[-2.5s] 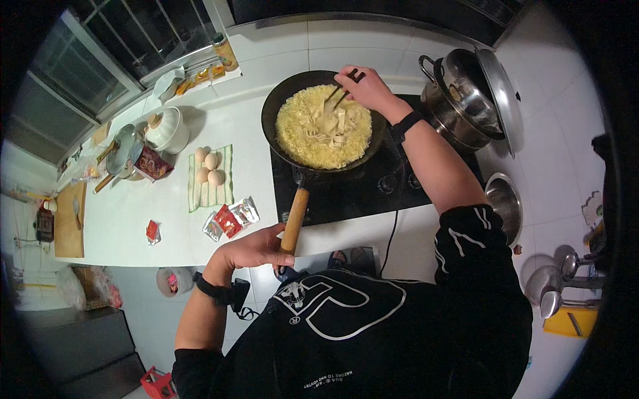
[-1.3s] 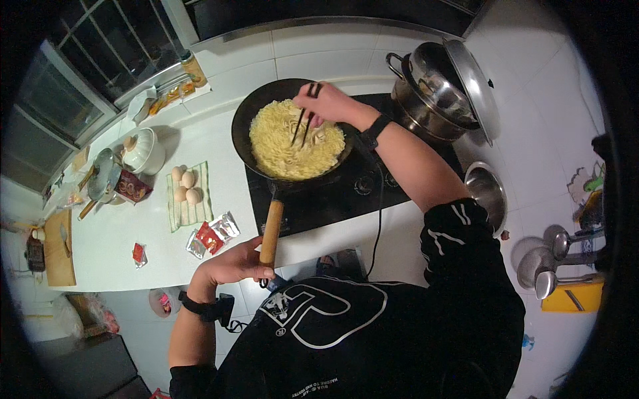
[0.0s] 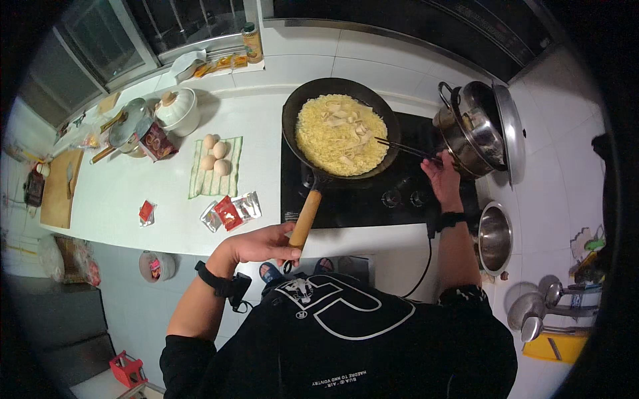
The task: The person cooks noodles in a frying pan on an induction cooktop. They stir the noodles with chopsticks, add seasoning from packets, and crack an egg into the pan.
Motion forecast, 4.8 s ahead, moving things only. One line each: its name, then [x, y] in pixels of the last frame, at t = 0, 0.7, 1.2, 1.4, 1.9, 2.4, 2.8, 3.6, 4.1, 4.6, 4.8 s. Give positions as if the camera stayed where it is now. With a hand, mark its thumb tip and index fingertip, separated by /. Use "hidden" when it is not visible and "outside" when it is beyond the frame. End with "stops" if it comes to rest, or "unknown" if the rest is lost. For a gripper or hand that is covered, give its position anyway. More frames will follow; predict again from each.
black chopsticks: [414, 152] [411, 155] [433, 169] [438, 171] [460, 174] [462, 253] [448, 265] [365, 142] [335, 87] [344, 89] [343, 83]
silver seasoning packet: [247, 206] [247, 206] [247, 206] [247, 206] [251, 210] [245, 204] [246, 131] [363, 188] [338, 134] [346, 129] [344, 125]
left hand: [303, 254]/[308, 239] [290, 249]/[299, 232] [281, 243]/[290, 229] [243, 219]/[247, 215] [249, 205]/[240, 198] [243, 200]/[240, 196] [236, 132]/[234, 128] [359, 159]/[362, 162] [330, 104]/[335, 117] [342, 102]/[345, 111] [342, 101]/[340, 109]
right hand: [448, 153]/[437, 154] [446, 161]/[438, 165] [448, 165]/[439, 165] [457, 166]/[446, 166] [484, 169]/[465, 164] [457, 233]/[461, 240] [445, 267]/[451, 263] [351, 150]/[370, 146] [321, 93]/[338, 97] [342, 99]/[354, 99] [341, 94]/[348, 99]

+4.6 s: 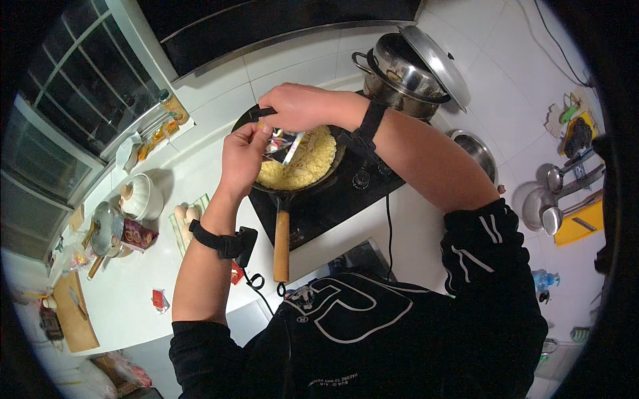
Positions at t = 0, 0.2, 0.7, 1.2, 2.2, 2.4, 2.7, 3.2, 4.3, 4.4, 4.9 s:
black chopsticks: [265, 113] [262, 107] [283, 93] [283, 128] [303, 104] [302, 105] [306, 102] [314, 99] [249, 145] [202, 168] [144, 212]
silver seasoning packet: [285, 146] [282, 143] [265, 133] [270, 127] [281, 112] [278, 116] [293, 113] [301, 112] [195, 95] [149, 127] [116, 209]
left hand: [269, 125]/[276, 130] [269, 124]/[272, 130] [247, 122]/[255, 130] [260, 119]/[269, 125] [219, 145]/[229, 149] [206, 169]/[212, 170] [193, 212]/[204, 216] [181, 262]/[173, 256] [161, 295]/[158, 285] [164, 300]/[161, 290] [170, 327]/[168, 320]
right hand: [267, 123]/[278, 117] [265, 118]/[274, 118] [287, 100]/[293, 95] [297, 123]/[283, 115] [294, 109]/[303, 112] [292, 113]/[300, 115] [301, 113]/[307, 103] [306, 101]/[313, 96] [212, 90]/[215, 96] [162, 122]/[166, 127] [119, 208]/[126, 210]

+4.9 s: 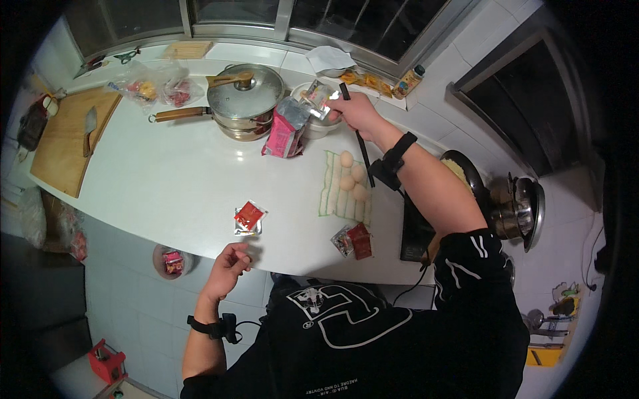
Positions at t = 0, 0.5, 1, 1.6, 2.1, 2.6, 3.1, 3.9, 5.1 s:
black chopsticks: [358, 137] [413, 133] [499, 272] [472, 277] [460, 274] [497, 271] [506, 283] [440, 258] [421, 241]
black frying pan with wooden handle: [463, 180] [463, 180] [463, 180] [462, 195] stops
silver seasoning packet: [318, 98] [305, 110] [305, 110] [305, 110] [305, 110] [303, 109] [293, 108] hidden hidden
pink instant noodle bag: [287, 130] [287, 130] [287, 130] [287, 130] [287, 130] [287, 130] [290, 152] [293, 154] [342, 172]
large red sauce packet: [359, 242] [359, 242] [359, 242] [359, 242] [359, 242] [359, 242] [359, 242] [359, 242] [397, 245]
left hand: [249, 258]/[249, 248] [294, 257]/[299, 244] [410, 251]/[405, 246] [450, 284]/[439, 285] [429, 236]/[422, 235] [299, 120]/[298, 105] [295, 114]/[292, 103] [290, 160]/[287, 152] [384, 241]/[386, 229]
right hand: [327, 103]/[331, 112] [394, 120]/[385, 120] [507, 237]/[499, 235] [468, 261]/[460, 263] [454, 264]/[451, 262] [495, 261]/[488, 260] [506, 270]/[502, 266] [435, 260]/[434, 250] [405, 236]/[401, 236]

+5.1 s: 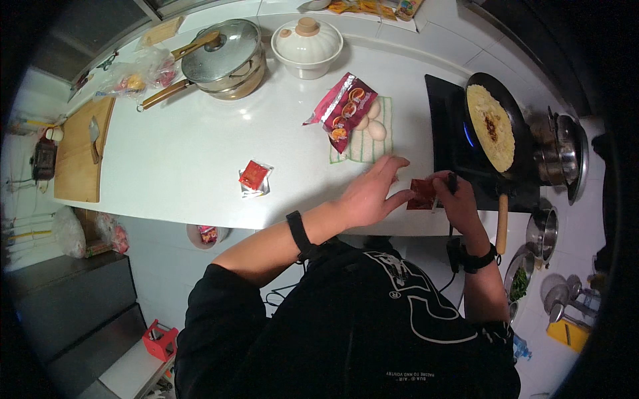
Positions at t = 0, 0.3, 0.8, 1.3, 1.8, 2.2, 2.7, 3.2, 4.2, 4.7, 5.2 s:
black chopsticks: [452, 188] [454, 178] [451, 178] [448, 183] [466, 178] [449, 174] [465, 172] [478, 169] [487, 128] [491, 133] [499, 132]
large red sauce packet: [422, 194] [417, 185] [427, 191] [435, 184] [446, 181] [433, 181] [447, 175] [451, 159] [476, 162] [483, 159] [483, 122]
left hand: [405, 189]/[407, 174] [414, 179]/[416, 183] [432, 180]/[430, 180] [437, 169]/[435, 170] [436, 158]/[425, 164] [431, 169]/[425, 169] [433, 160]/[425, 160] [436, 142]/[440, 145] [471, 144]/[466, 144] [476, 139]/[470, 139] [473, 111]/[470, 112]
right hand: [433, 181]/[429, 181] [434, 172]/[432, 180] [437, 177]/[438, 181] [441, 184]/[444, 178] [453, 174]/[457, 173] [440, 178]/[440, 172] [453, 171]/[459, 170] [465, 165]/[463, 171] [477, 135]/[473, 150] [488, 144]/[491, 145] [485, 131]/[481, 144]

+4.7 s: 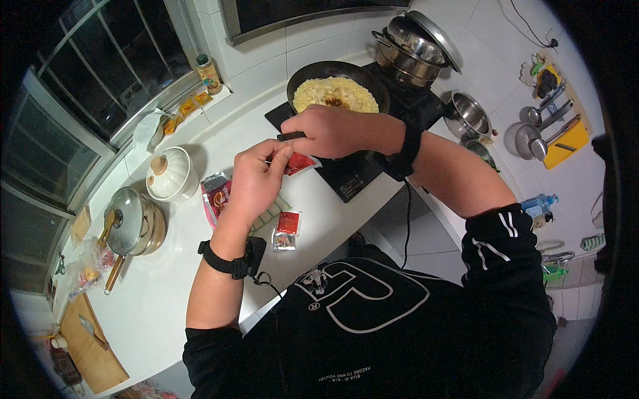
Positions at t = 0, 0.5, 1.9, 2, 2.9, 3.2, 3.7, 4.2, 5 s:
black chopsticks: [293, 136] [319, 114] [321, 103] [282, 115] [239, 175] [276, 169] [377, 83] [331, 105] [372, 173]
large red sauce packet: [299, 162] [271, 142] [193, 157] [170, 177] [206, 223] [236, 203] [361, 97] [342, 123] [335, 128]
small red sauce packet: [289, 222] [289, 222] [289, 222] [289, 222] [289, 222] [289, 222] [289, 222] [289, 222] [304, 205]
left hand: [290, 150]/[290, 152] [263, 140]/[264, 142] [197, 164]/[186, 163] [175, 182]/[165, 182] [205, 231]/[197, 226] [236, 212]/[226, 204] [277, 212]/[268, 195] [285, 240]/[266, 232] [308, 207]/[299, 199]
right hand: [294, 147]/[303, 141] [308, 126]/[315, 138] [306, 113]/[314, 122] [271, 128]/[280, 135] [230, 199]/[219, 194] [258, 194]/[249, 182] [368, 95]/[376, 96] [341, 112]/[345, 106] [338, 203]/[334, 187]

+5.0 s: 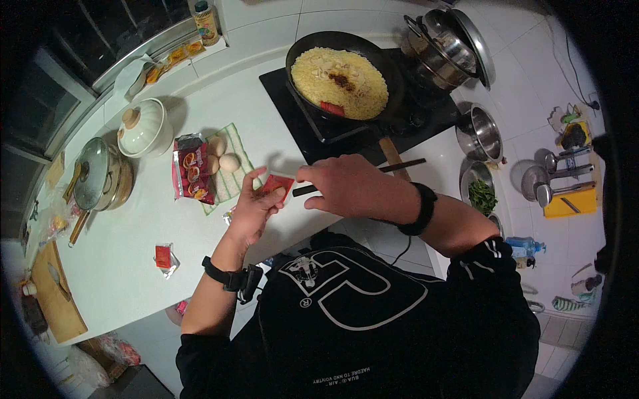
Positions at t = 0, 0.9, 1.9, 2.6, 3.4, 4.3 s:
black chopsticks: [359, 176] [354, 146] [379, 73] [324, 77] [200, 126] [207, 174]
small red sauce packet: [277, 188] [313, 154] [246, 101] [242, 119] [135, 234] [172, 193]
left hand: [279, 192]/[272, 180] [304, 147]/[308, 142] [221, 86]/[225, 82] [229, 129]/[232, 116] [136, 238]/[130, 235] [163, 193]/[156, 174]
right hand: [310, 201]/[310, 181] [328, 148]/[330, 139] [350, 64]/[345, 79] [296, 81]/[289, 88] [200, 132]/[209, 130] [197, 182]/[170, 178]

